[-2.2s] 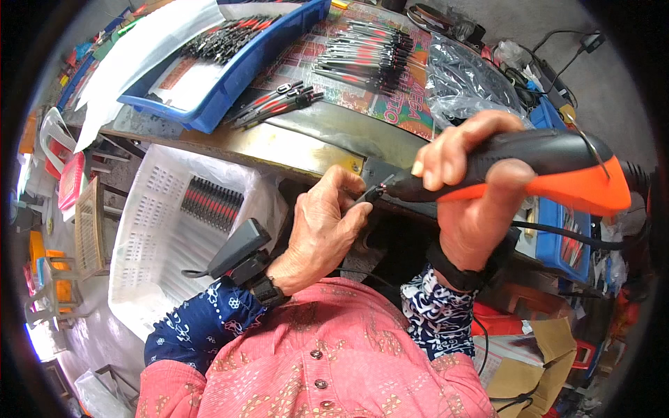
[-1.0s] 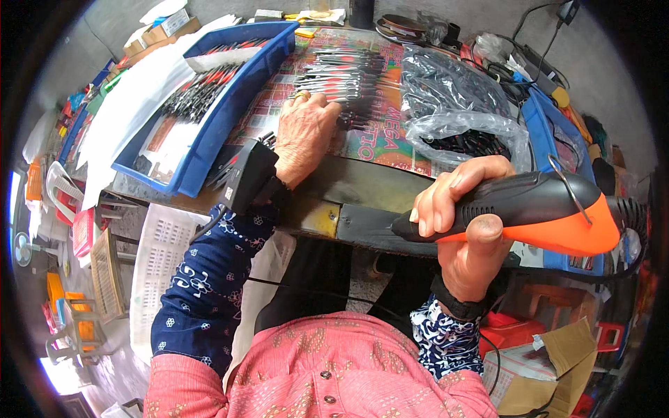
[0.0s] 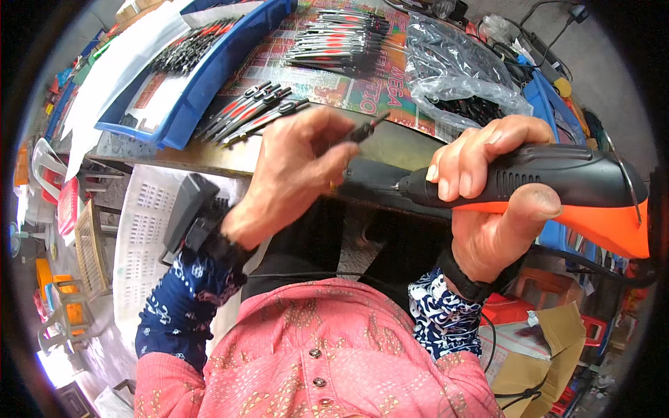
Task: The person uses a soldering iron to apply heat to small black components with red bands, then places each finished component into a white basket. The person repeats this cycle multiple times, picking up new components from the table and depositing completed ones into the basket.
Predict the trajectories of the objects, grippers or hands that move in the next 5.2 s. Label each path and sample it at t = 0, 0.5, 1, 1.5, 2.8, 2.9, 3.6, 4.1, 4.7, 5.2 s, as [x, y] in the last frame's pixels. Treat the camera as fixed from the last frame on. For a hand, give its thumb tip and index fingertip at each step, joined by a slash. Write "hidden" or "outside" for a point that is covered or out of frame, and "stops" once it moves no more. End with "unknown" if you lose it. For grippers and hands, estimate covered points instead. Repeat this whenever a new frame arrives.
black and orange electric tool: [528, 188] [510, 200] [501, 191] [491, 169] [474, 174] [473, 173] [476, 145] [505, 136] [513, 152] [530, 190]
black pen-shaped component with red band: [348, 140] [354, 203] [357, 205] [358, 203] [356, 205] [355, 205] [358, 205] [368, 211] [375, 216] [344, 195]
left hand: [351, 146]/[349, 136] [361, 204]/[359, 207] [366, 204]/[364, 209] [370, 207]/[366, 212] [368, 205]/[369, 211] [368, 206]/[369, 212] [372, 212]/[367, 215] [377, 213]/[372, 219] [382, 216]/[376, 220] [342, 191]/[335, 175]
right hand: [570, 213]/[487, 126] [545, 235]/[458, 123] [541, 224]/[450, 124] [533, 184]/[442, 113] [549, 215]/[423, 98] [548, 212]/[421, 97] [530, 162]/[424, 102] [464, 132]/[428, 106] [490, 155]/[435, 113] [569, 215]/[475, 123]

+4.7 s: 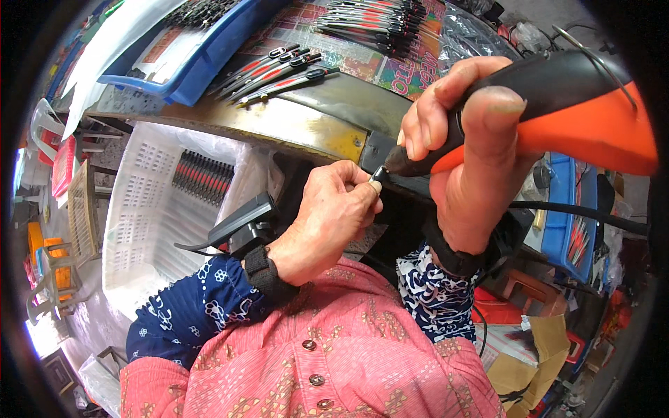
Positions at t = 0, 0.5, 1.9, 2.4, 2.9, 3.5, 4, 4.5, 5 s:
black and orange electric tool: [523, 118] [538, 159] [559, 155] [554, 156] [556, 161] [547, 182] [534, 185] [515, 154] [512, 133]
black pen-shaped component with red band: [375, 179] [346, 155] hidden hidden hidden [289, 83] stops
black pen-shaped component with red band: hidden hidden hidden hidden hidden [345, 156] [354, 187] [366, 171] [367, 170]
left hand: [380, 186]/[374, 190] [342, 157]/[338, 141] [372, 30]/[375, 22] [377, 33]/[387, 30] [379, 16]/[394, 9] [355, 157]/[348, 156] [366, 171]/[364, 173] [370, 172]/[367, 177] [372, 174]/[369, 180]
right hand: [503, 104]/[448, 80] [578, 178]/[486, 94] [553, 148]/[498, 117] [527, 139]/[495, 116] [559, 156]/[500, 116] [584, 198]/[505, 111] [565, 208]/[485, 108] [554, 167]/[468, 89] [528, 139]/[457, 87]

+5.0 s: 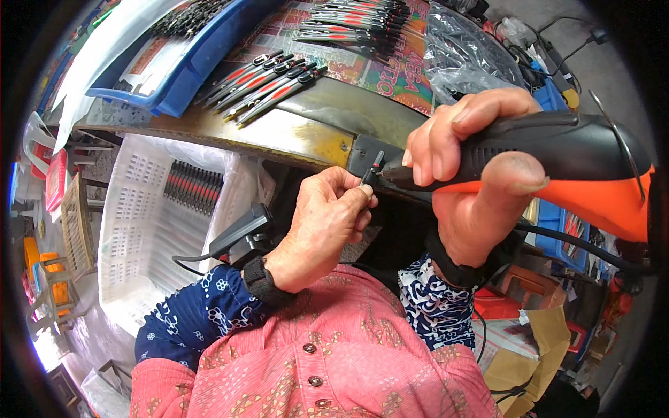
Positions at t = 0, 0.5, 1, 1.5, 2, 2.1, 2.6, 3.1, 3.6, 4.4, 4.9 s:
black and orange electric tool: [523, 160] [532, 153] [530, 155] [507, 150] [516, 135] [519, 131] [519, 118] [535, 139] [537, 183] [531, 174] [529, 171]
black pen-shaped component with red band: [366, 182] [368, 182] [368, 181] [365, 181] [370, 184] [371, 184] [374, 187] [379, 187] [298, 122] hidden hidden
bunch of black and red components: [263, 86] [263, 86] [263, 86] [263, 86] [263, 86] [263, 86] [263, 86] [263, 86] [263, 86] [274, 70] [274, 66]
left hand: [371, 185]/[368, 191] [369, 187]/[370, 193] [371, 186]/[367, 191] [368, 188]/[369, 194] [373, 190]/[371, 194] [375, 191]/[372, 196] [381, 194]/[373, 199] [384, 195]/[378, 203] [309, 128]/[296, 110] [304, 89]/[258, 70] [293, 91]/[262, 51]
right hand: [544, 180]/[464, 104] [532, 158]/[462, 103] [547, 177]/[455, 91] [558, 185]/[448, 81] [540, 154]/[444, 84] [540, 154]/[440, 87] [493, 123]/[442, 86] [476, 146]/[447, 94] [591, 207]/[511, 122] [546, 177]/[489, 131] [541, 176]/[488, 132]

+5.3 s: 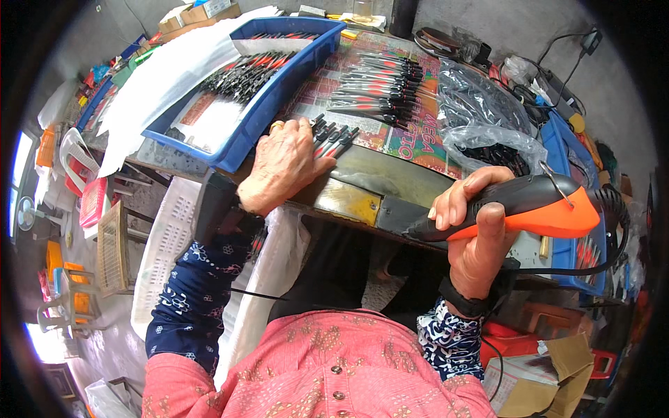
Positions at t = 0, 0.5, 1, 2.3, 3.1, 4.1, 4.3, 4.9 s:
black and orange electric tool: [505, 207] [508, 207] [514, 204] [501, 192] [471, 206] [427, 181] [430, 182] [458, 186]
bunch of black and red components: [319, 146] [328, 156] [331, 158] [317, 159] [254, 219] [225, 269] stops
left hand: [331, 160]/[305, 127] [303, 136]/[333, 111] [320, 143]/[358, 148] [294, 151]/[312, 140] [252, 219]/[250, 200] [237, 277]/[229, 270] [232, 277]/[223, 268] [230, 282]/[226, 276]

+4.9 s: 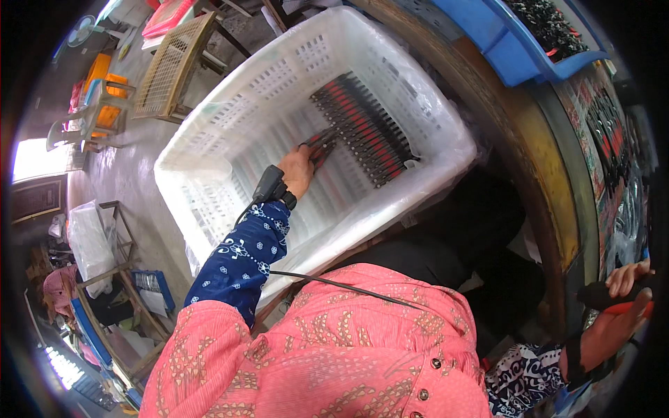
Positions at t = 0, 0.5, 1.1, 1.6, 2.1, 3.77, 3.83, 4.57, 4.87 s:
black pen-shaped component with red band: hidden [327, 171] [350, 195] [348, 204] [347, 203] [345, 210] stops
black pen-shaped component with red band: hidden hidden hidden hidden hidden [320, 163] [320, 163] [335, 187] [343, 205]
left hand: [309, 162]/[308, 153] [328, 173]/[328, 169] [339, 206]/[339, 201] [340, 209]/[338, 204] [345, 206]/[345, 199] [314, 176]/[313, 170] [313, 175]/[312, 169] [328, 194]/[326, 190] [334, 206]/[331, 203]

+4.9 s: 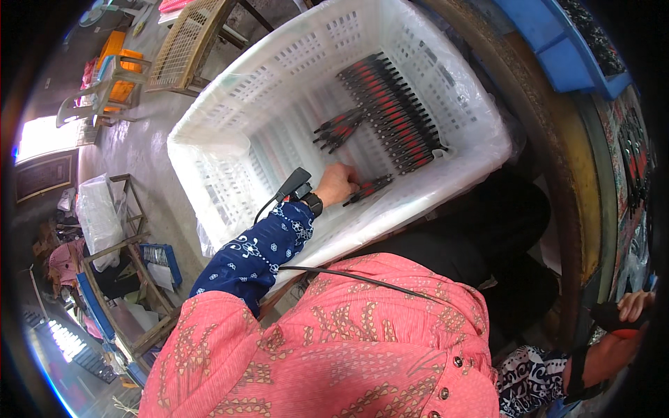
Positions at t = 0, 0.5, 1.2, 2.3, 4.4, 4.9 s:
black pen-shaped component with red band: hidden hidden [346, 132] [347, 131] [361, 183] [361, 183]
black pen-shaped component with red band: hidden hidden hidden hidden [349, 131] [354, 169]
left hand: [356, 187]/[353, 183] [357, 185]/[356, 179] [342, 142]/[340, 132] [342, 140]/[341, 131] [348, 141]/[341, 134] [345, 172]/[346, 167]

